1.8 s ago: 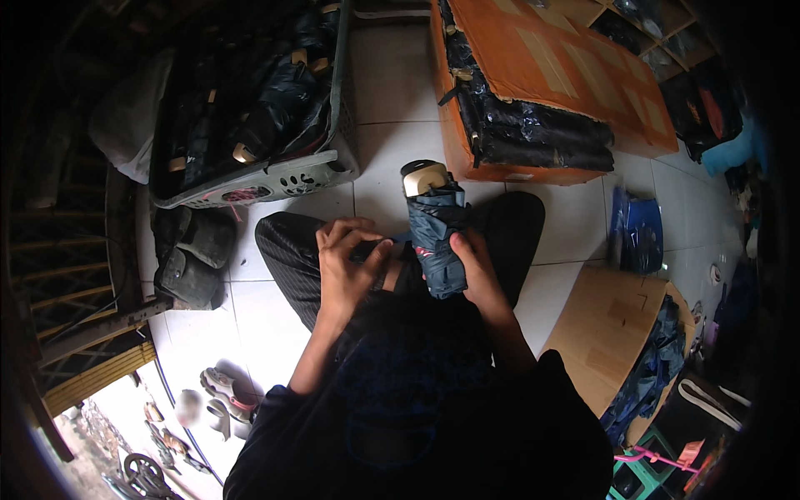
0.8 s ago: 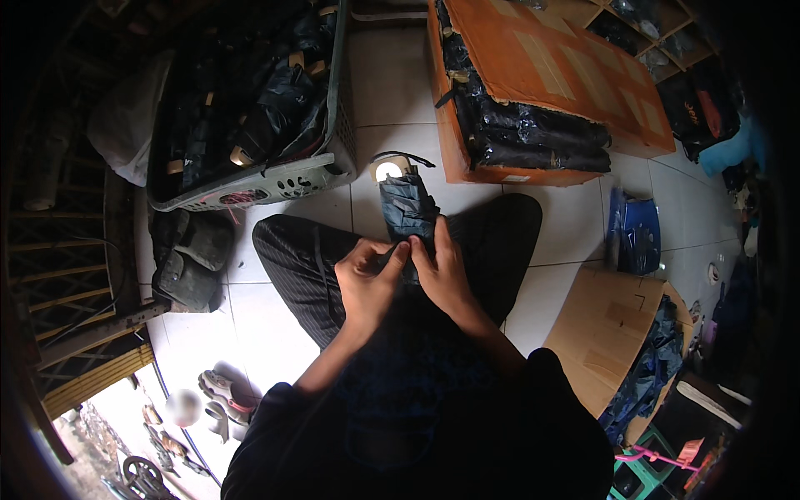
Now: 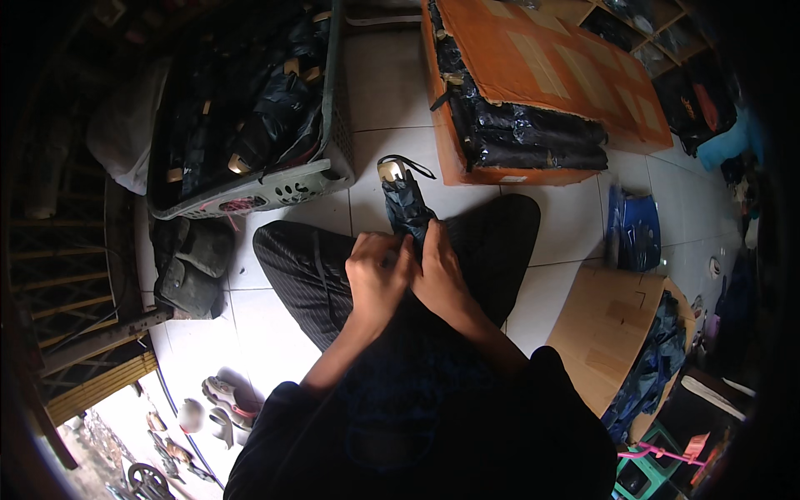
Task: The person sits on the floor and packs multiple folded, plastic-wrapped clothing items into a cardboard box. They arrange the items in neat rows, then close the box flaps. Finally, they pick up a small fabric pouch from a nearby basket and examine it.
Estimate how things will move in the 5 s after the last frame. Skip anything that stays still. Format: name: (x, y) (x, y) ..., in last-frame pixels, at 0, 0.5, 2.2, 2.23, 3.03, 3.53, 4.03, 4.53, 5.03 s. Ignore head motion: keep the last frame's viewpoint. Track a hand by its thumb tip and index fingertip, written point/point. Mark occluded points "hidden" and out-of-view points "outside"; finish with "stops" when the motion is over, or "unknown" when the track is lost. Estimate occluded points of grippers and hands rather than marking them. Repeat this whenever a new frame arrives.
folded dark teal umbrella with gold handle: (408, 215) (413, 214) (427, 268) (429, 272) (438, 291) (464, 263) (432, 267) (434, 287) (442, 277)
dark teal fabric umbrella sleeve: hidden hidden (637, 296) (620, 279) (406, 282) (401, 259) (382, 220) (405, 221) (397, 192)
left hand: (408, 241)/(399, 242) (411, 236)/(397, 235) (428, 290)/(435, 260) (432, 300)/(438, 261) (386, 317)/(395, 285) (374, 273)/(373, 271) (410, 253)/(399, 239) (398, 252)/(404, 240) (404, 255)/(407, 245)
right hand: (406, 248)/(425, 220) (411, 253)/(430, 225) (647, 307)/(640, 304) (627, 292)/(622, 285) (448, 244)/(408, 257) (490, 260)/(443, 258) (442, 263)/(421, 256) (437, 307)/(423, 252) (432, 288)/(434, 242)

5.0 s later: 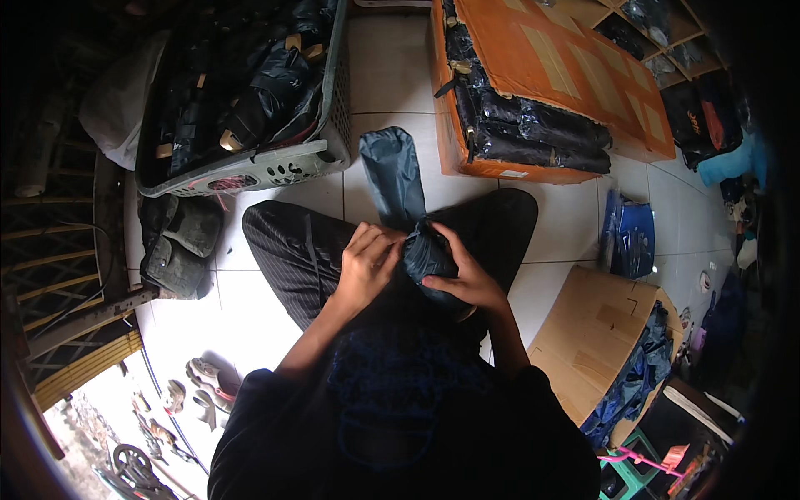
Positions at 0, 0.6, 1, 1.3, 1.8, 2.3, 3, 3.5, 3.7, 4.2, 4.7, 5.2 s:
folded dark teal umbrella with gold handle: (435, 269) (429, 259) (427, 262) (422, 268) (424, 268) (430, 263) (423, 261) (427, 272) (432, 274) (429, 268) (431, 257) (411, 259)
dark teal fabric umbrella sleeve: (394, 179) (405, 171) (408, 174) (409, 173) (432, 203) (419, 177) (425, 167) (427, 193) (437, 196) (434, 205) (430, 180) (395, 173)
left hand: (397, 244)/(402, 234) (398, 247)/(402, 236) (403, 226)/(384, 204) (397, 222)/(403, 212) (396, 236)/(392, 200) (385, 226)/(387, 207) (393, 215)/(385, 205) (400, 234)/(409, 234) (402, 226)/(414, 231) (399, 229)/(402, 230) (402, 226)/(398, 212) (374, 231)/(374, 224)
right hand: (425, 280)/(429, 232) (416, 264)/(435, 226) (410, 269)/(433, 227) (407, 266)/(427, 227) (410, 269)/(423, 231) (424, 263)/(435, 225) (412, 272)/(434, 232) (413, 276)/(440, 244) (421, 275)/(447, 245) (429, 264)/(450, 240) (421, 255)/(444, 230) (399, 253)/(417, 229)

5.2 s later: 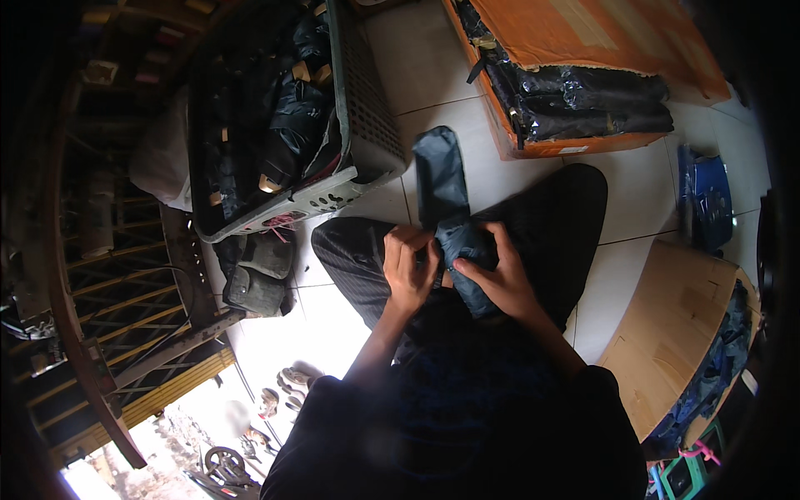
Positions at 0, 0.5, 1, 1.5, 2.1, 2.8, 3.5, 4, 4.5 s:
folded dark teal umbrella with gold handle: (471, 266) (465, 253) (479, 256) (472, 262) (457, 254) (467, 254) (478, 245) (455, 242) (451, 252)
dark teal fabric umbrella sleeve: (441, 177) (430, 162) (426, 175) (409, 184) (362, 194) (379, 183) (399, 178) (359, 183) (354, 177)
left hand: (431, 240)/(428, 235) (420, 221)/(431, 206) (437, 234)/(450, 224) (432, 234)/(452, 218) (415, 211)/(418, 194) (429, 238)/(395, 212) (444, 235)/(444, 226) (405, 205)/(421, 184) (411, 221)/(435, 190)
right hand: (457, 262)/(475, 232) (447, 263)/(473, 219) (458, 259)/(484, 216) (446, 268)/(479, 205) (450, 272)/(447, 240) (455, 278)/(450, 239) (475, 269)/(467, 231) (457, 271)/(440, 235) (444, 280)/(440, 229)

